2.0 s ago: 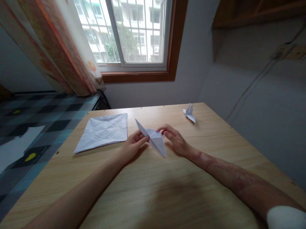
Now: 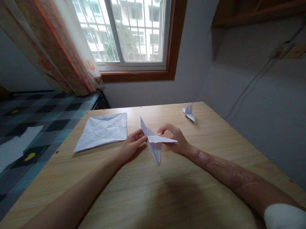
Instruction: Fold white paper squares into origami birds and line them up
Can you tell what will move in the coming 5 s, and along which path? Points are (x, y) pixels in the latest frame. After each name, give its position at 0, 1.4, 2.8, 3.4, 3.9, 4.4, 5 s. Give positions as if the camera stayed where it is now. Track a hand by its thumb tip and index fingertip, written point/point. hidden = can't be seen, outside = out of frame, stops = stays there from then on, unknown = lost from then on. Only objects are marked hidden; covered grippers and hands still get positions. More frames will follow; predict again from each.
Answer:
white paper origami bird: (154, 141) (157, 146) (159, 139) (154, 141) (156, 138) (153, 137) (150, 136)
left hand: (149, 137)/(151, 135) (153, 141)/(156, 141) (153, 140)/(156, 137) (152, 137)/(153, 137) (154, 139)/(156, 138) (153, 139)/(154, 138) (153, 142)/(153, 142)
right hand: (157, 139)/(160, 136) (156, 140)/(159, 140) (158, 134)/(159, 134) (156, 140)/(155, 134) (158, 136)/(162, 134) (157, 143)/(158, 137) (158, 142)/(160, 143)

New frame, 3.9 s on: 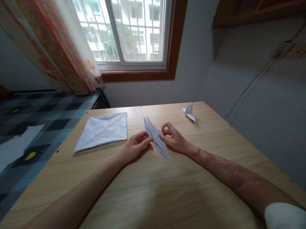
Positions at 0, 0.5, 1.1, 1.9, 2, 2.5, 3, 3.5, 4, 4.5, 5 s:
right hand: (158, 136)/(162, 133) (157, 142)/(158, 136) (158, 141)/(160, 142) (155, 146)/(155, 146) (155, 144)/(156, 146) (157, 137)/(161, 130) (156, 139)/(159, 138) (155, 141)/(157, 140) (156, 140)/(156, 140) (156, 139)/(156, 140) (156, 139)/(157, 136)

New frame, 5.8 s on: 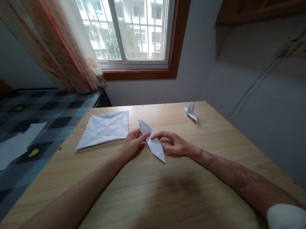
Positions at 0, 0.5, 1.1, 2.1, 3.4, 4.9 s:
white paper origami bird: (153, 141) (156, 141) (155, 139) (156, 135) (151, 135) (154, 144)
left hand: (152, 134)/(151, 136) (155, 137)/(155, 141) (154, 136)/(154, 141) (155, 139)/(154, 139) (151, 132)/(151, 137) (156, 138)/(151, 147)
right hand: (162, 147)/(152, 140) (157, 142)/(158, 143) (156, 146)/(155, 127) (158, 137)/(161, 140) (158, 137)/(159, 138) (159, 134)/(162, 133)

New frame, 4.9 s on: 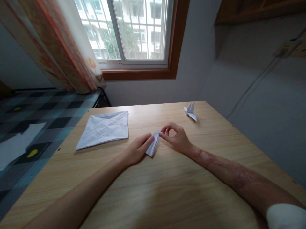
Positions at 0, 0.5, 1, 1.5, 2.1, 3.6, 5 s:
white paper origami bird: (153, 144) (155, 144) (156, 139) (156, 137) stops
left hand: (155, 138)/(150, 147) (157, 139)/(150, 147) (159, 144)/(158, 142) (157, 142)/(159, 139) (155, 138)/(153, 140) (156, 139)/(156, 140) (155, 138)/(153, 138)
right hand: (159, 134)/(162, 133) (159, 135)/(160, 136) (162, 132)/(163, 128) (160, 133)/(159, 133) (159, 137)/(160, 136) (157, 137)/(155, 129) (155, 140)/(159, 135)

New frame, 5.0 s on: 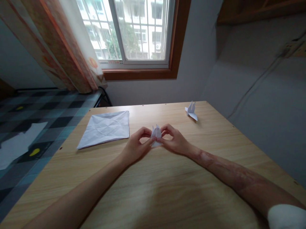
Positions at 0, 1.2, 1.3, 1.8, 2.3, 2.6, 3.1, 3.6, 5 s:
left hand: (156, 138)/(154, 137) (155, 139)/(152, 137) (155, 139)/(153, 137) (159, 143)/(154, 135) (157, 141)/(155, 135) (155, 140)/(157, 135) (157, 140)/(155, 138) (157, 140)/(153, 137) (155, 136)/(154, 137)
right hand: (156, 140)/(160, 135) (159, 136)/(160, 140) (160, 135)/(159, 135) (160, 136)/(160, 136) (158, 144)/(156, 145) (157, 145)/(157, 146) (161, 136)/(163, 127) (161, 135)/(161, 137) (164, 131)/(166, 131)

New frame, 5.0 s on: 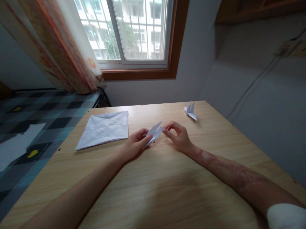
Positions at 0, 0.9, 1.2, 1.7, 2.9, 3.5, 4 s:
white paper origami bird: (154, 134) (158, 135) (158, 132) (158, 125) (164, 129) (167, 132) (221, 103)
left hand: (154, 136)/(153, 137) (156, 140)/(154, 146) (152, 134)/(148, 146) (152, 131)/(152, 141) (161, 145)/(160, 132) (155, 138)/(158, 137) (155, 136)/(157, 138)
right hand: (163, 131)/(165, 132) (166, 125)/(169, 125) (166, 124)/(169, 124) (159, 133)/(156, 132) (173, 133)/(174, 137) (180, 133)/(179, 134) (221, 111)/(224, 113)

